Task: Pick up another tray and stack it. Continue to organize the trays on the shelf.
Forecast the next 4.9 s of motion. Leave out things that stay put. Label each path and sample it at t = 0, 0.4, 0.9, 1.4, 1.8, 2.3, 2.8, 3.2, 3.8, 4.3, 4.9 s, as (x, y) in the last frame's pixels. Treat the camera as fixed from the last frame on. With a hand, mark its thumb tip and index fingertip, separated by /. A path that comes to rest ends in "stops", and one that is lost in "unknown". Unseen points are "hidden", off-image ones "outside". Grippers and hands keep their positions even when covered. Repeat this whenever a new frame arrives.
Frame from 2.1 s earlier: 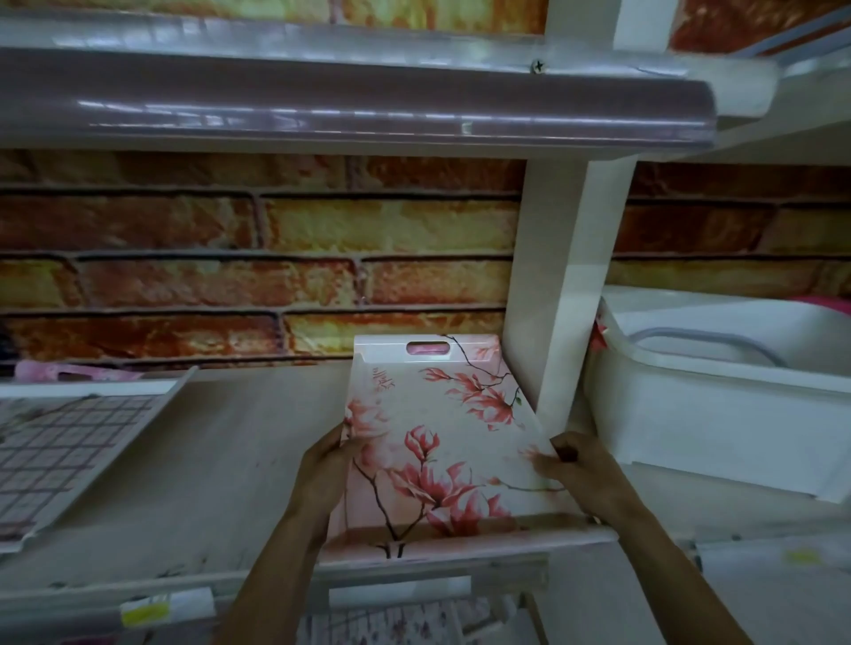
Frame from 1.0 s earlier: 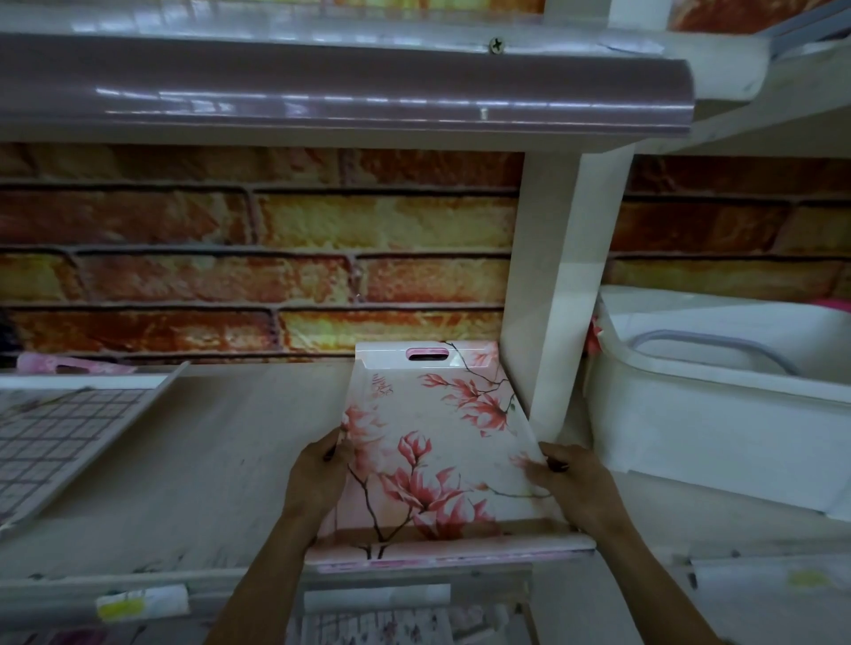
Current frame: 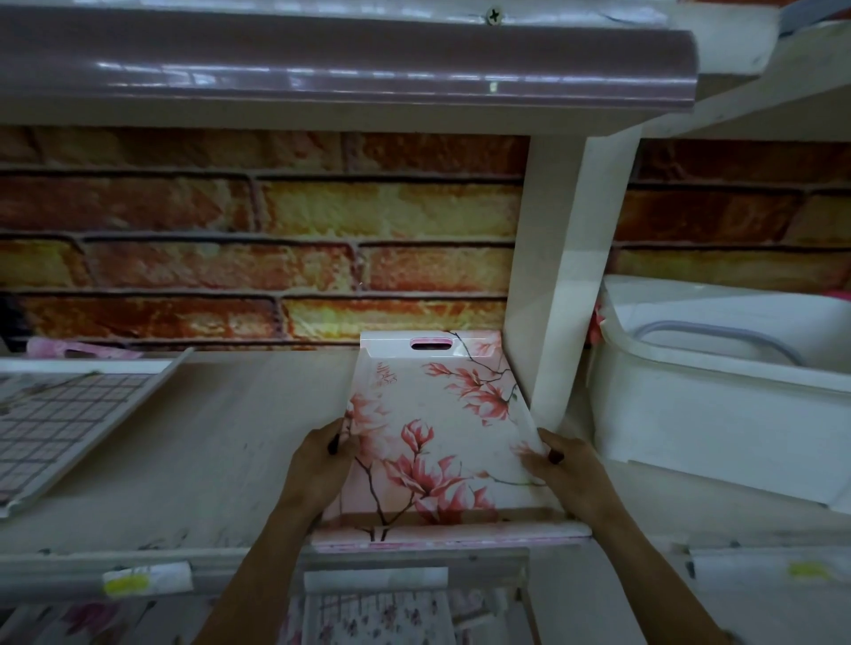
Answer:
stained white plaid and floral tray: (51, 422) (51, 422) (51, 422) (51, 422) (51, 422) (51, 422) (51, 422) outside outside (87, 378) (171, 392)
left hand: (355, 437)/(367, 440) (356, 439)/(364, 450) (337, 435)/(347, 428) (237, 445)/(248, 429) (78, 457)/(101, 442) outside outside outside (12, 450)/(3, 425) (17, 450)/(28, 429) (73, 468)/(87, 449)
right hand: (521, 452)/(516, 447) (520, 442)/(514, 443) (512, 424)/(498, 413) (400, 424)/(390, 410) (270, 430)/(261, 419) (99, 440)/(98, 446) (28, 445)/(36, 467) (40, 457)/(34, 464) (81, 426)/(86, 421) (292, 353)/(284, 361) (321, 383)/(307, 382)

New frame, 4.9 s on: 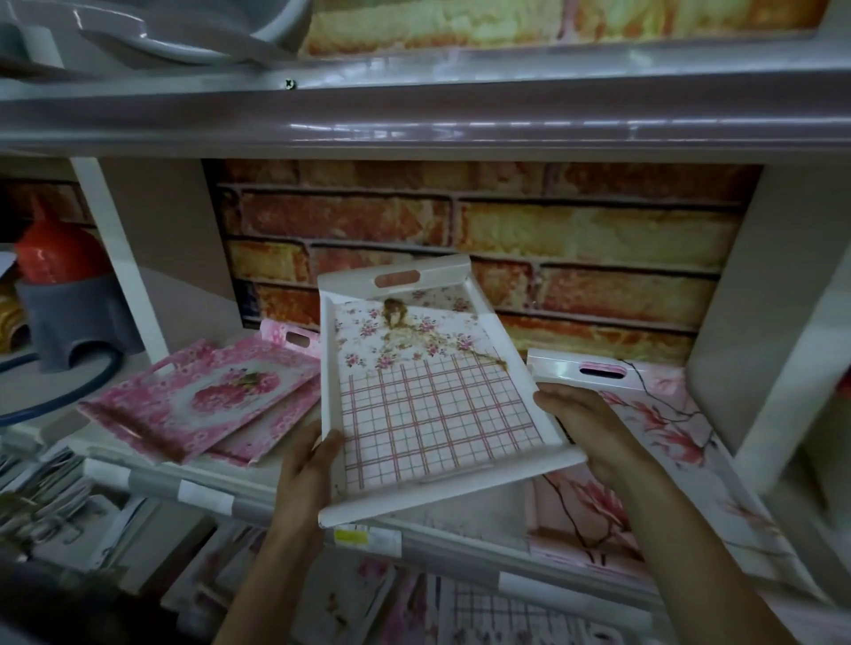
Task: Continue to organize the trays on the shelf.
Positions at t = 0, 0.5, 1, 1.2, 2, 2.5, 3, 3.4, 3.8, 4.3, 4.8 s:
stained white plaid and floral tray: (423, 383) (510, 407) (603, 435) (620, 444) (624, 455) stops
left hand: (338, 431)/(348, 418) (432, 438)/(435, 426) (525, 460)/(531, 440) (543, 465)/(550, 450) (548, 472)/(555, 448) (547, 471)/(555, 449) (548, 472)/(556, 451) (551, 467)/(557, 449) (542, 471)/(551, 453) (534, 465)/(529, 448) (447, 509)/(454, 495)
right hand: (532, 396)/(519, 392) (627, 427)/(617, 426) (737, 483)/(730, 491) (756, 501)/(751, 510) (753, 509)/(741, 501) (753, 511)/(742, 501) (750, 514)/(742, 495) (747, 512)/(747, 497) (751, 517)/(748, 499) (728, 506)/(719, 480) (576, 504)/(560, 481)

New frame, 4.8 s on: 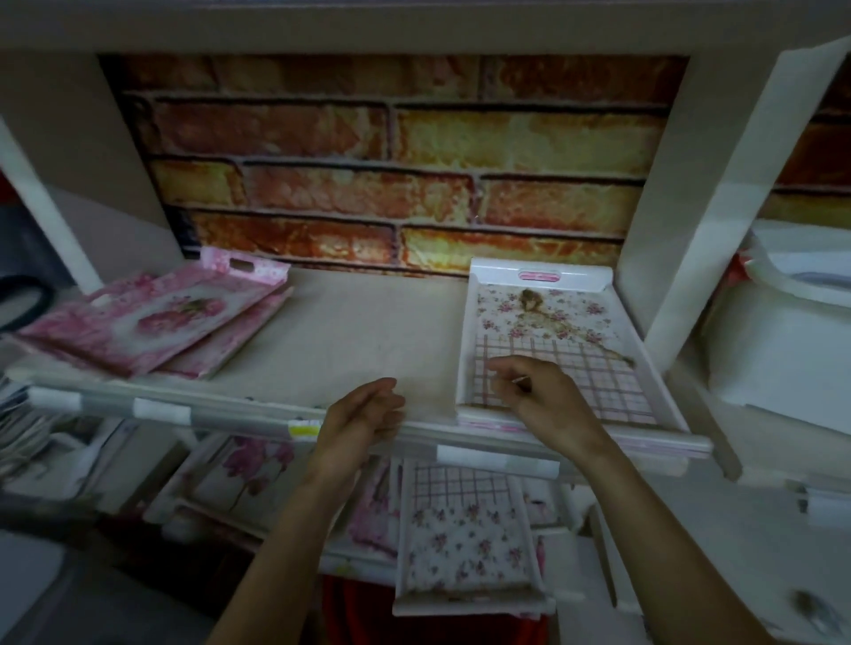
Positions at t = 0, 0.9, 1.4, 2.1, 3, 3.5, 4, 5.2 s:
clean white plaid and floral tray: (464, 519) (464, 519) (464, 519) (464, 519) (462, 507) (465, 503) (471, 498) (439, 507)
left hand: (385, 396)/(393, 386) (339, 504)/(350, 507) (374, 519)/(383, 518) (388, 560)/(398, 559) (404, 560)/(402, 542) (416, 568)/(415, 550) (414, 576)/(409, 544) (370, 534)/(374, 522)
right hand: (495, 380)/(483, 364) (417, 512)/(405, 500) (469, 527)/(455, 513) (477, 545)/(467, 534) (495, 553)/(488, 540) (518, 549)/(517, 533) (523, 548)/(522, 533) (498, 533)/(495, 521)

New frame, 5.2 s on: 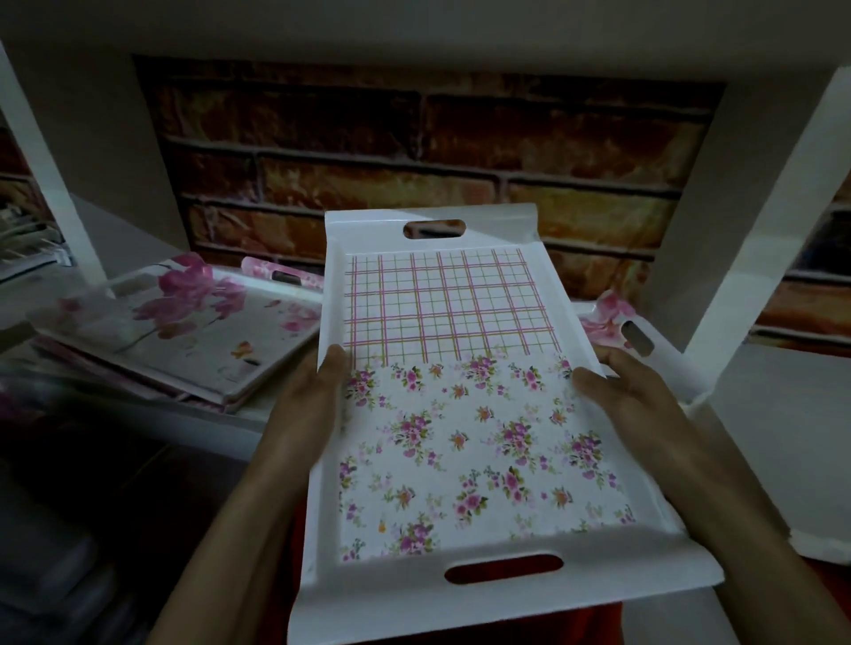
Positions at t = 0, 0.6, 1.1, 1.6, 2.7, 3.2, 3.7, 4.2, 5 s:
clean white plaid and floral tray: (459, 372) (478, 339) (474, 318) (427, 350) hidden hidden hidden hidden outside
left hand: (335, 339)/(347, 332) (357, 307)/(369, 314) (305, 284)/(312, 301) (159, 333)/(198, 339) unknown
right hand: (576, 367)/(568, 352) (609, 317)/(595, 311) (679, 295)/(650, 289) (719, 309)/(670, 307) (624, 223)/(579, 288) outside outside unknown

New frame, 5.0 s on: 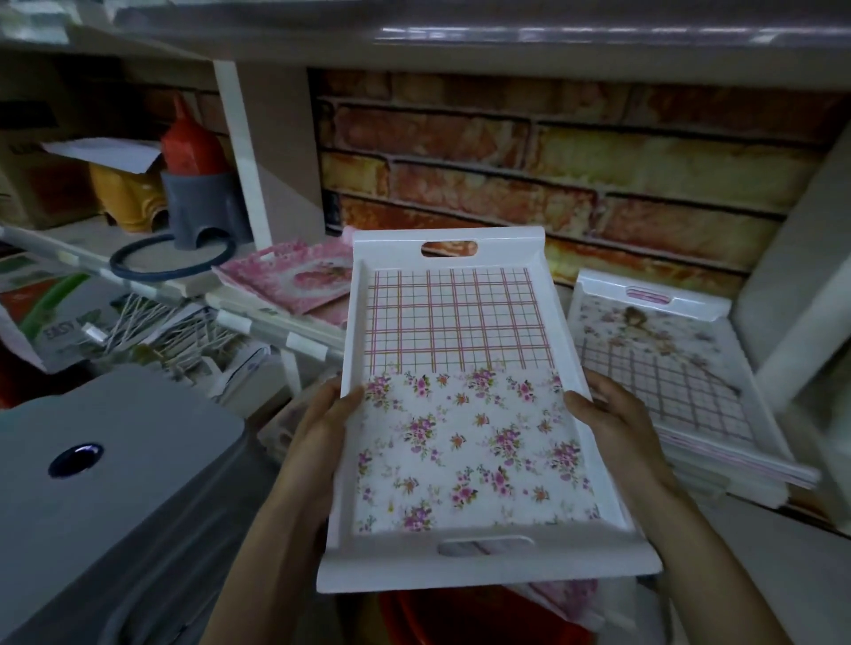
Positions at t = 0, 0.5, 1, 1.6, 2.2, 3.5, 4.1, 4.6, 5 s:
clean white plaid and floral tray: (463, 379) (534, 377) (597, 364) (648, 356) (650, 355) (646, 364) (646, 363) (652, 361) (653, 360)
left hand: (361, 389)/(371, 379) (433, 381)/(443, 352) (508, 357)/(517, 333) (575, 341)/(590, 325) (583, 335)/(595, 323) (577, 340)/(588, 321) (577, 337)/(573, 329) (572, 339)/(566, 334) (547, 329)/(549, 326)
right hand: (565, 393)/(562, 367) (644, 416)/(639, 393) (724, 400)/(716, 373) (773, 384)/(763, 357) (765, 396)/(753, 363) (751, 397)/(739, 369) (757, 388)/(748, 375) (767, 389)/(763, 372) (723, 368)/(710, 357)

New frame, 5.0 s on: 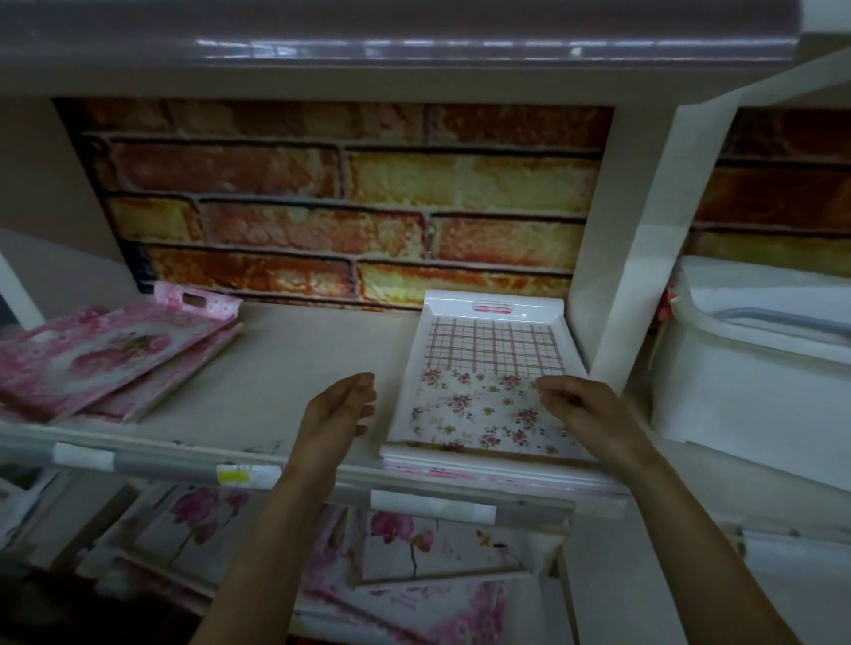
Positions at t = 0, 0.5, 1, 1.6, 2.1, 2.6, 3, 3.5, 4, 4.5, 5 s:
white tray with pink orchids and butterfly: (441, 548) (441, 548) (441, 548) (441, 548) (441, 548) (441, 548) (441, 548) (441, 548) (434, 556) (414, 562) (401, 577)
left hand: (364, 384)/(371, 376) (242, 450)/(259, 440) (246, 554)/(253, 549) (333, 621)/(349, 588) (381, 629)/(394, 602) (402, 618)/(405, 608) (417, 604)/(422, 604) (423, 581)/(433, 572) (433, 575)/(440, 568) (394, 574)/(402, 561) (333, 578)/(345, 570)
right hand: (543, 390)/(533, 377) (388, 427)/(376, 410) (348, 555)/(331, 532) (455, 606)/(438, 590) (480, 593)/(467, 579) (470, 600)/(461, 589) (455, 600)/(445, 590) (458, 600)/(451, 586) (473, 601)/(463, 586) (479, 600)/(469, 583) (487, 591)/(477, 578)

